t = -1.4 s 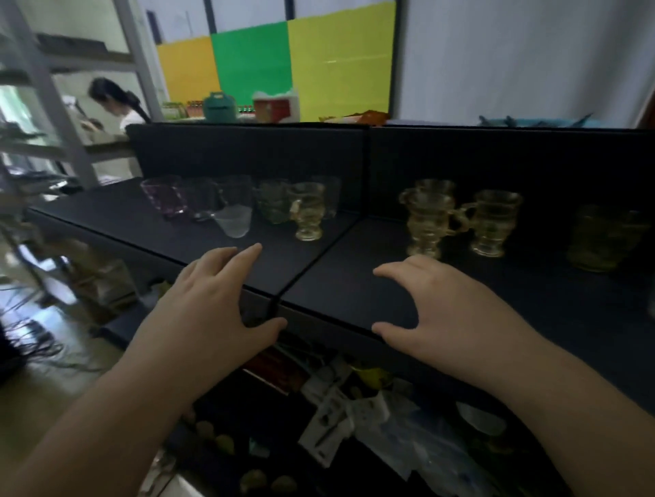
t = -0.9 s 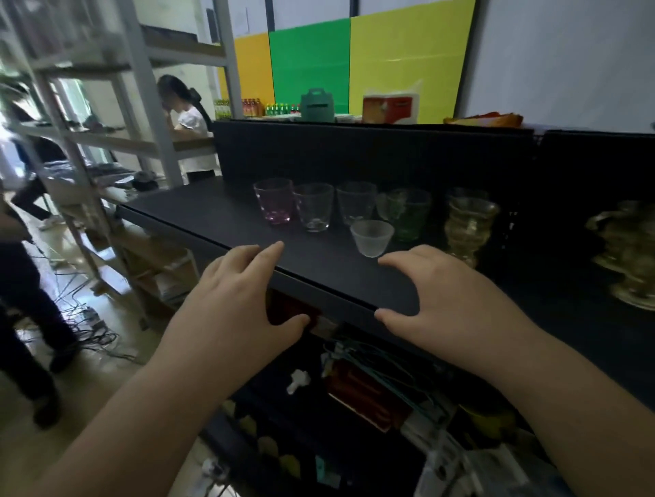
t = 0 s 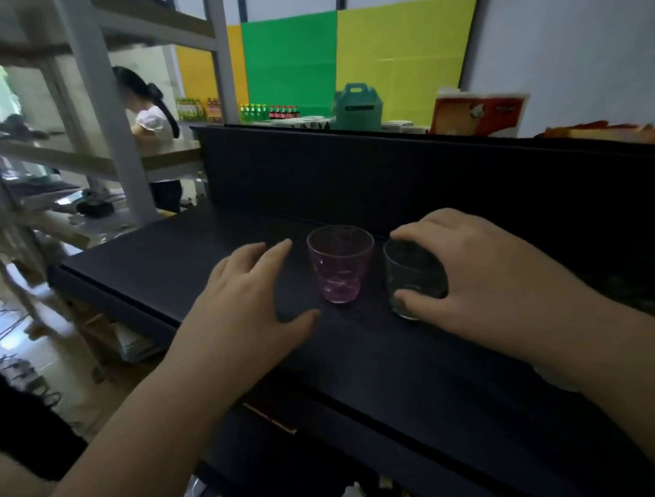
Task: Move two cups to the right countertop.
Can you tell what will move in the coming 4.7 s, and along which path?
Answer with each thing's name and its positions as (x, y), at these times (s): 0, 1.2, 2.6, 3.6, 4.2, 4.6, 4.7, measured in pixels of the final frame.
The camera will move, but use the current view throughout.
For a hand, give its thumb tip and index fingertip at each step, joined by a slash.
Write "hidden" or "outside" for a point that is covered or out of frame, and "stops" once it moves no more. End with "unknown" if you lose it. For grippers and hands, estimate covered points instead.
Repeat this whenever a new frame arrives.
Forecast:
pink glass tumbler: (340, 263) (301, 269) hidden hidden hidden hidden hidden
clear glass tumbler: (412, 279) (382, 288) hidden hidden hidden hidden hidden
left hand: (323, 312)/(291, 229) (299, 290)/(322, 223) unknown
right hand: (390, 293)/(382, 228) (339, 281)/(372, 230) unknown

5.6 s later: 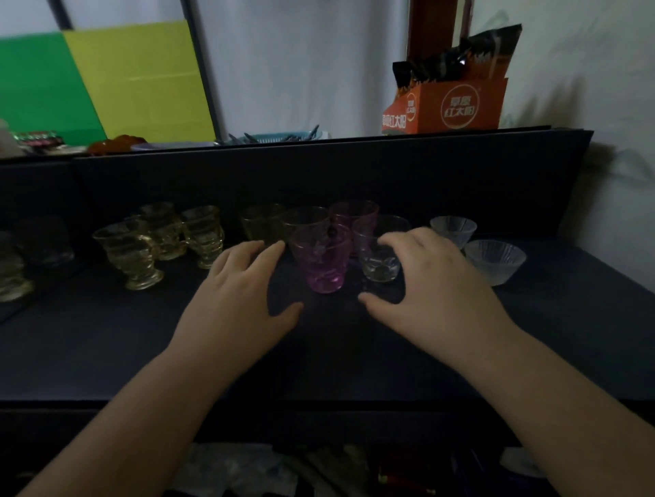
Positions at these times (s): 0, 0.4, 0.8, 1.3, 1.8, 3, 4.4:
left hand: (307, 301)/(279, 228) (176, 347)/(146, 276) outside outside outside outside outside
right hand: (357, 296)/(375, 238) (222, 357)/(228, 289) (21, 384)/(38, 306) outside outside outside outside

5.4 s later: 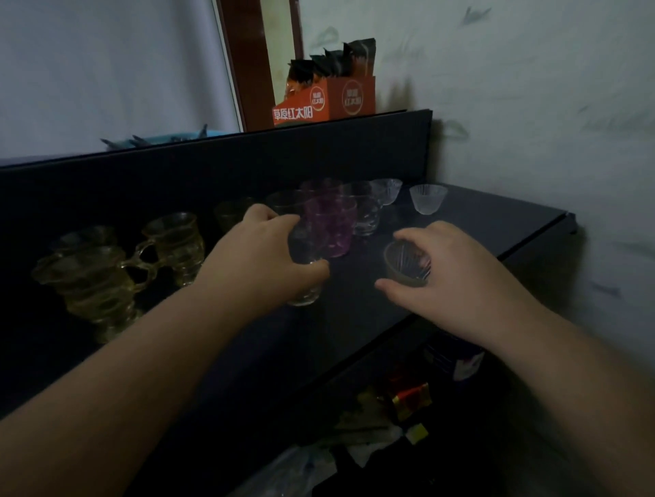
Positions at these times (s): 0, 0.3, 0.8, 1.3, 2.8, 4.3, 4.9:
clear glass tumbler: (304, 264) (290, 243) (286, 241) stops
small ribbed clear cup: (406, 262) (396, 238) (433, 209) (475, 194) hidden hidden hidden
left hand: (333, 261)/(296, 207) (316, 237)/(278, 203) (415, 220)/(371, 174) (484, 205)/(448, 168) (314, 303)/(238, 250) unknown
right hand: (374, 285)/(390, 232) (371, 256)/(378, 212) (422, 223)/(414, 190) (468, 205)/(466, 180) (354, 287)/(325, 238) unknown

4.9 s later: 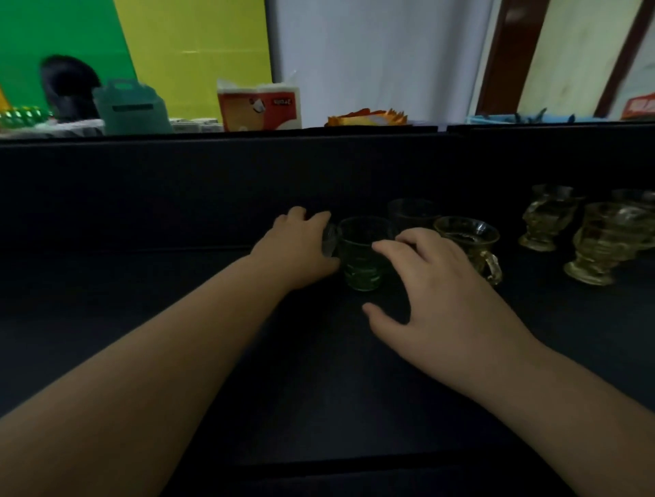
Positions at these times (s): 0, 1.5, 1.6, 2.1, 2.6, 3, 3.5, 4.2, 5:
small ribbed clear cup: (330, 240) (405, 315) (479, 329) outside outside outside outside outside outside
green glass tumbler: (363, 253) (510, 338) (607, 361) outside outside outside outside stops
left hand: (344, 258)/(327, 209) (437, 344)/(410, 254) (516, 362)/(484, 265) outside outside outside outside outside outside
right hand: (361, 307)/(370, 238) (477, 344)/(482, 251) (588, 364)/(579, 263) outside outside outside outside outside outside

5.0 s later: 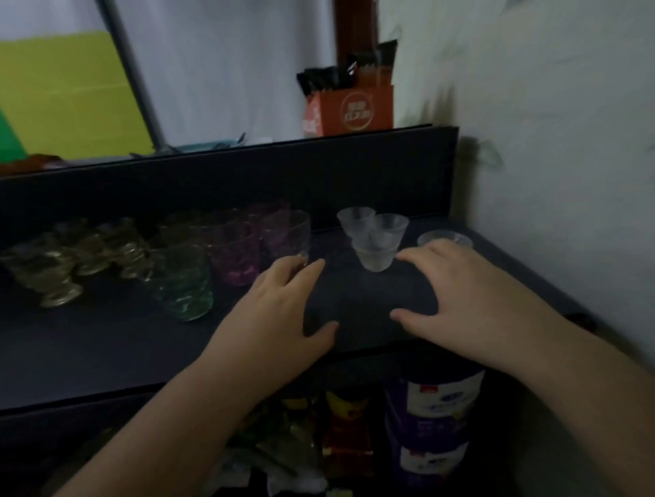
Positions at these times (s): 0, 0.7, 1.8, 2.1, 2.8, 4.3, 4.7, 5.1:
amber footed glass mug: outside outside outside outside outside (81, 292) (99, 270) (98, 269)
left hand: (345, 320)/(326, 245) outside outside outside outside outside outside outside
right hand: (385, 314)/(388, 253) outside outside outside outside (18, 287)/(73, 246) (48, 269)/(104, 236) outside/(66, 291)

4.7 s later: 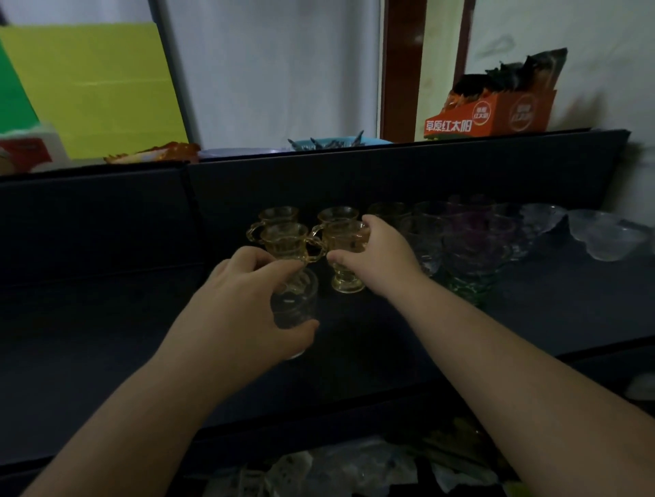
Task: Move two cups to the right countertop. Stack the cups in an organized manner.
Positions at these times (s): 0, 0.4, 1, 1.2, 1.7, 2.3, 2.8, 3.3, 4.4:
clear glass tumbler: (295, 307) (327, 296) (574, 278) (600, 271) (571, 253) hidden hidden hidden hidden
amber footed glass mug: (338, 215) (338, 215) (338, 215) (338, 215) (338, 215) (338, 215) (338, 215) (326, 233) (312, 226)
amber footed glass mug: (286, 242) (286, 242) (286, 242) (286, 242) (286, 242) (286, 242) (286, 242) (286, 242) (289, 263)
left hand: (321, 328)/(309, 252) (351, 322)/(345, 250) (632, 296)/(606, 214) (652, 283)/(620, 218) (619, 261)/(584, 209) (440, 256)/(402, 205) (254, 222)/(241, 190) (288, 215)/(272, 224) (310, 242)/(300, 226)
right hand: (329, 252)/(359, 221) (375, 325)/(397, 271) (640, 328)/(635, 258) outside/(647, 238) outside/(648, 238) (534, 288)/(503, 217) (328, 201)/(339, 177) (305, 222)/(325, 212) (317, 246)/(330, 219)

